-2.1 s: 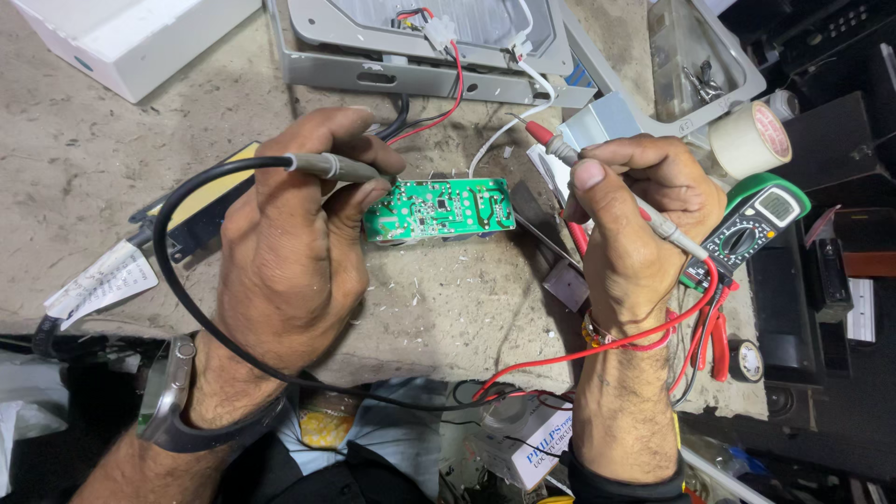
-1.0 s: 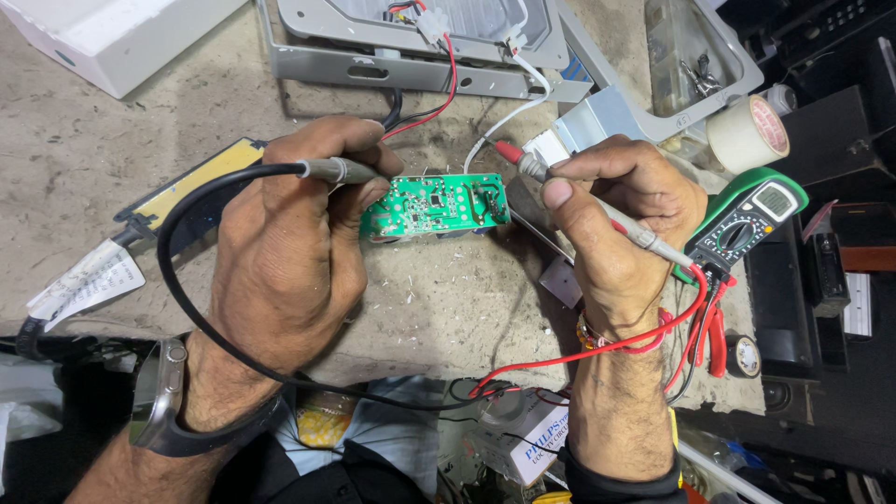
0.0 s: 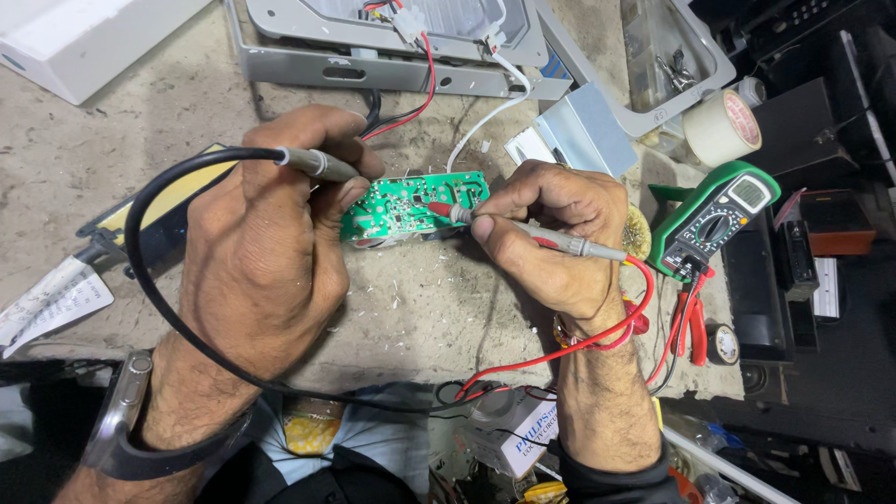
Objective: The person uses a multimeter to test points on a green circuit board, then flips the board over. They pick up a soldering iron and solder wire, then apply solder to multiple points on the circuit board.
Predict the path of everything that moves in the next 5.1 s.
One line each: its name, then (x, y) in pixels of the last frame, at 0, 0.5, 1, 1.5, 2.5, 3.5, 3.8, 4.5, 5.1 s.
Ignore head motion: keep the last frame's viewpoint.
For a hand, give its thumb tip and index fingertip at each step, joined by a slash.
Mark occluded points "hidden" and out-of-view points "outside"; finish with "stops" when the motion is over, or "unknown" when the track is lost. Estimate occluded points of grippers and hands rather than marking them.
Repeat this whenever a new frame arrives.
green circuit board: (414, 207) (416, 207) (421, 206) (450, 209) (455, 229) (390, 214) (388, 200) (407, 245) (406, 235)
multimeter probe with black lead: (322, 165) (323, 167) (326, 165) (315, 174) (337, 130) (604, 269) (542, 202) stops
multimeter probe with red lead: (529, 231) (528, 231) (532, 230) (535, 230) (550, 201) (654, 259) (537, 270) stops
left hand: (337, 181)/(350, 117) (342, 180)/(351, 121) (339, 179)/(354, 123) (443, 196)/(472, 149) (407, 126)/(425, 92) (323, 258)/(283, 173) (324, 234)/(289, 141) (332, 262)/(327, 212) (340, 244)/(330, 211)
right hand: (485, 225)/(490, 221) (485, 224)/(490, 219) (488, 224)/(496, 219) (466, 223)/(483, 220) (469, 185)/(488, 192) (594, 231)/(615, 203) (615, 255)/(653, 203) (522, 272)/(536, 245) (471, 238)/(473, 204)

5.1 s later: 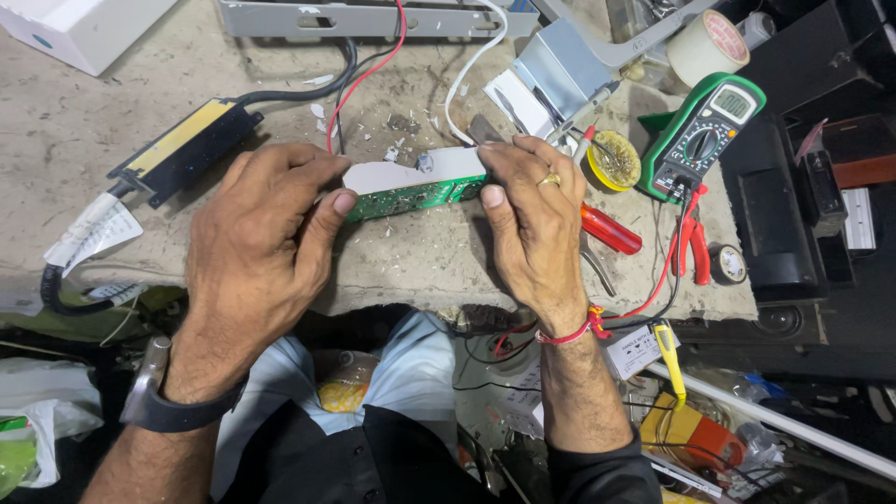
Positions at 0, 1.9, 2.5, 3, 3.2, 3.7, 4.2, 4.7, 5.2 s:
green circuit board: (414, 186) (379, 148) stops
red spool of solder wire: hidden outside (34, 140) (232, 214) (242, 136) (236, 147) (267, 153) stops
yellow soldering iron: (668, 356) hidden (675, 332) (878, 376) (880, 147) (514, 49) (495, 55) (486, 58) (477, 64)
left hand: (350, 200)/(339, 169) (62, 241)/(29, 256) (136, 219)/(39, 161) (294, 214)/(182, 134) (288, 165)/(147, 75) (283, 146)/(172, 66) (292, 168)/(216, 71) (288, 174)/(217, 71) (297, 166)/(219, 72)
right hand: (485, 189)/(485, 154) (695, 312)/(697, 297) (710, 354)/(685, 342) (863, 421)/(837, 409) outside outside/(562, 40) (546, 4)/(545, 47) (530, 10)/(532, 51) (516, 17)/(528, 66)

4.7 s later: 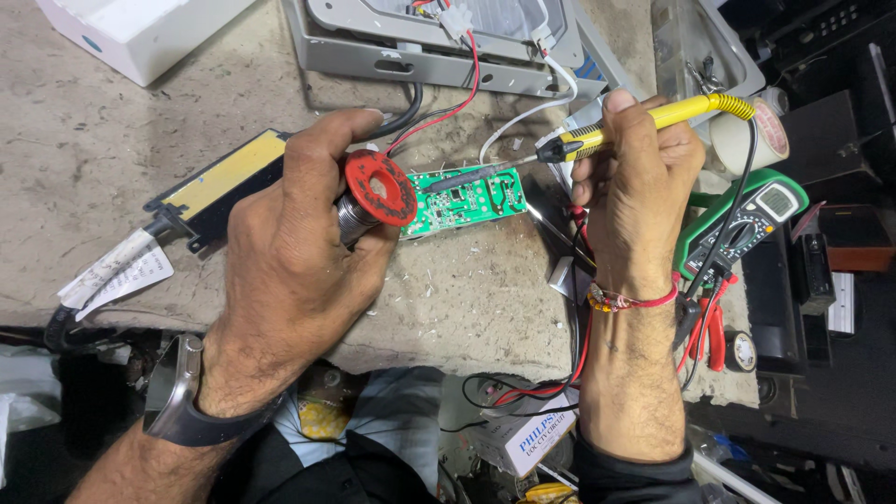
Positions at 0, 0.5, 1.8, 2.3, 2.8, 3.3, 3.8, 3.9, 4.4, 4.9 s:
red spool of solder wire: (372, 196) (367, 196) (369, 195) (329, 176) (348, 184) (362, 189) stops
yellow soldering iron: (594, 137) (589, 143) (592, 153) (587, 152) (589, 152) (615, 147) (593, 149) stops
left hand: (379, 217)/(356, 118) (389, 210)/(355, 119) (382, 211)/(358, 116) (373, 185)/(309, 103) (376, 202)/(322, 107) (388, 204)/(342, 108) (389, 202)/(349, 108) stops
right hand: (627, 96)/(616, 130) (615, 100)/(614, 143) (624, 114)/(619, 155) (620, 113)/(616, 154) (621, 112)/(618, 150) (671, 104)/(659, 145) (636, 106)/(626, 143) (634, 105)/(625, 143) (626, 114)/(624, 144) (625, 114)/(620, 146)

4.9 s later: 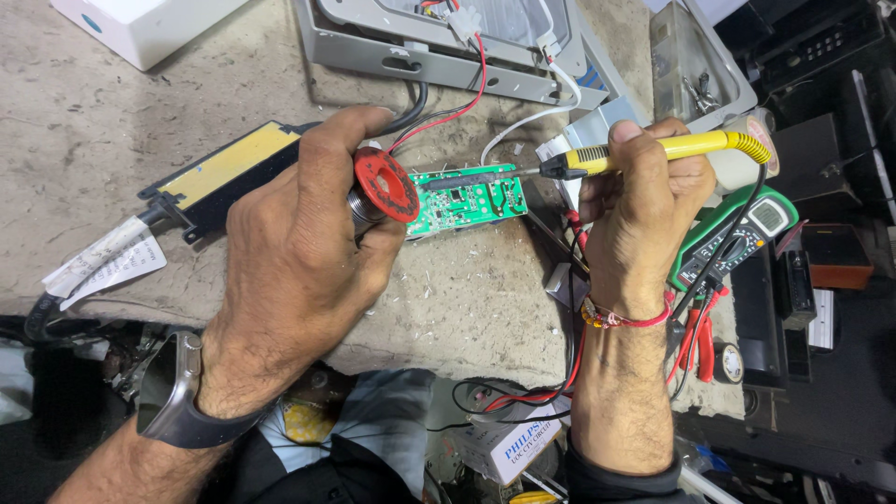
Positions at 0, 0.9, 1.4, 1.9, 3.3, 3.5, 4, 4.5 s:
red spool of solder wire: (379, 190) (354, 183) (380, 197) hidden (368, 191) (364, 196) (382, 199) (384, 198)
yellow soldering iron: (595, 160) (597, 159) (817, 164) outside (619, 179) (608, 180) (605, 184) (609, 188)
left hand: (401, 209)/(370, 113) (376, 205)/(323, 103) (423, 203)/(375, 114) (722, 261)/(776, 232) (390, 201)/(363, 125) (393, 203)/(358, 127) (407, 220)/(377, 129) (411, 219)/(380, 130)
right hand: (635, 128)/(628, 159) (638, 125)/(636, 153) outside/(852, 185) outside (681, 149)/(666, 179) (669, 150)/(657, 176) (661, 154)/(648, 178) (664, 156)/(654, 185)

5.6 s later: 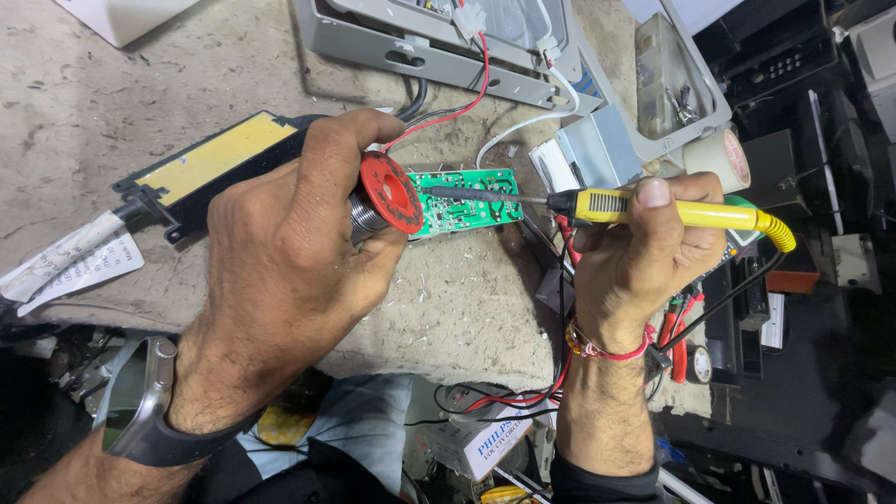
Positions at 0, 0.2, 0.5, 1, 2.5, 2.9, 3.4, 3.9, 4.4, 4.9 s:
red spool of solder wire: (384, 199) (382, 198) (383, 197) (386, 200) (348, 192) (344, 190) stops
yellow soldering iron: (606, 207) (606, 208) (606, 209) (605, 235) (602, 217) (601, 216) (601, 214) (600, 215) (601, 215) (619, 213)
left hand: (407, 220)/(383, 132) (410, 215)/(386, 124) (408, 217)/(387, 130) (409, 217)/(388, 135) (382, 207)/(323, 99) (378, 205)/(313, 101) (381, 203)/(310, 104) stops
right hand: (661, 186)/(649, 210) (664, 187)/(651, 206) (663, 193)/(650, 208) (660, 226)/(654, 226) (658, 202)/(645, 209) (658, 200)/(645, 207) (656, 200)/(643, 207) (655, 201)/(645, 207) (655, 200)/(645, 206) (684, 199)/(666, 212)

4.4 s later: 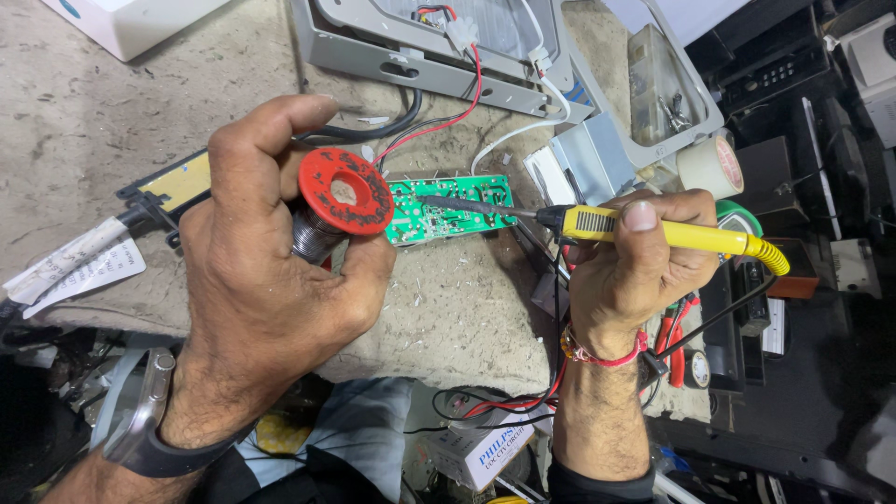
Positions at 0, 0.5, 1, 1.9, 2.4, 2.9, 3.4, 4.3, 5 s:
red spool of solder wire: (337, 203) (337, 203) (344, 205) (346, 208) (345, 208) (343, 210) (352, 211) stops
yellow soldering iron: (595, 224) (613, 222) (617, 220) (609, 222) (601, 221) (617, 222) (598, 220) (603, 220) (609, 222)
left hand: (375, 213)/(306, 110) (374, 213)/(303, 114) (374, 226)/(306, 118) (379, 225)/(312, 112) (378, 223)/(310, 113) (377, 225)/(310, 112) (381, 228)/(323, 117) (389, 230)/(341, 117) (389, 224)/(341, 120)
right hand: (648, 210)/(638, 215) (676, 208)/(660, 221) (679, 208)/(661, 222) (668, 210)/(659, 220) (660, 207)/(646, 222) (678, 209)/(656, 226) (658, 205)/(645, 219) (663, 205)/(648, 219) (672, 207)/(652, 225)

